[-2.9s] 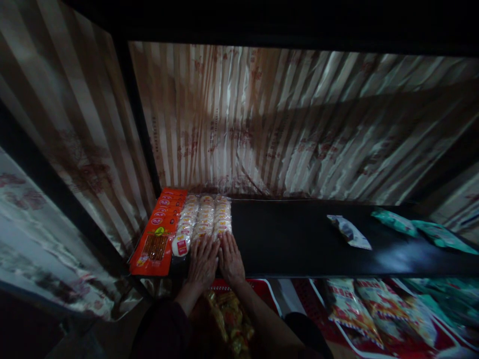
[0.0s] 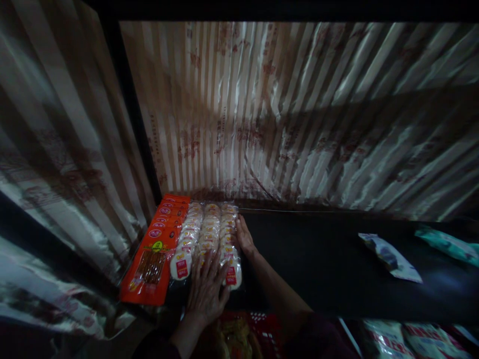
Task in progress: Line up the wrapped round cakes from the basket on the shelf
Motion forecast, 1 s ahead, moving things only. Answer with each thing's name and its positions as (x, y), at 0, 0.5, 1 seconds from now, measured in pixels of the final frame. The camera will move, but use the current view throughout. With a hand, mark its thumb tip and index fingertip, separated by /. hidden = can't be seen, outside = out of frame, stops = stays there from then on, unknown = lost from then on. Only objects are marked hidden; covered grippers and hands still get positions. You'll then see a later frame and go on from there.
left hand: (226, 285)/(230, 262) (215, 279)/(219, 258) (218, 280)/(217, 258)

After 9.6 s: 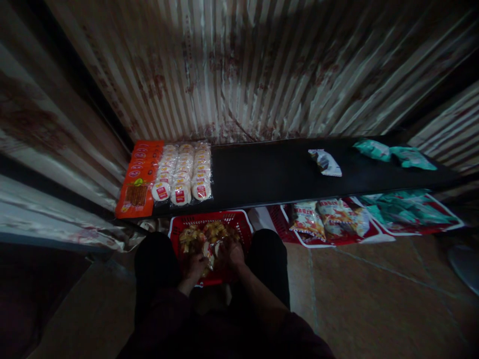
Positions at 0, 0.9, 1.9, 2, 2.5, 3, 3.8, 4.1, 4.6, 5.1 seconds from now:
wrapped round white cake with red label: (207, 250) (213, 261) (204, 260) (202, 260) (204, 254) (204, 255) (203, 257) (207, 255) stops
wrapped round white cake with red label: (219, 249) hidden (231, 257) stops
left hand: (208, 260)/(208, 261) (205, 264)/(205, 264) (197, 256)/(195, 252) (195, 255)/(195, 250) (192, 254)/(196, 251) (200, 259)/(198, 252) (199, 263)/(199, 254) (200, 260)/(200, 250) (200, 259)/(200, 248) (204, 261)/(204, 246)
right hand: (222, 245)/(223, 239) (219, 246)/(214, 247) (214, 267)/(210, 258) (213, 272)/(209, 262) (212, 266)/(210, 260) (216, 258)/(213, 249) (209, 270)/(205, 258) (207, 267)/(206, 259) (208, 267)/(208, 252) (210, 268)/(212, 255)

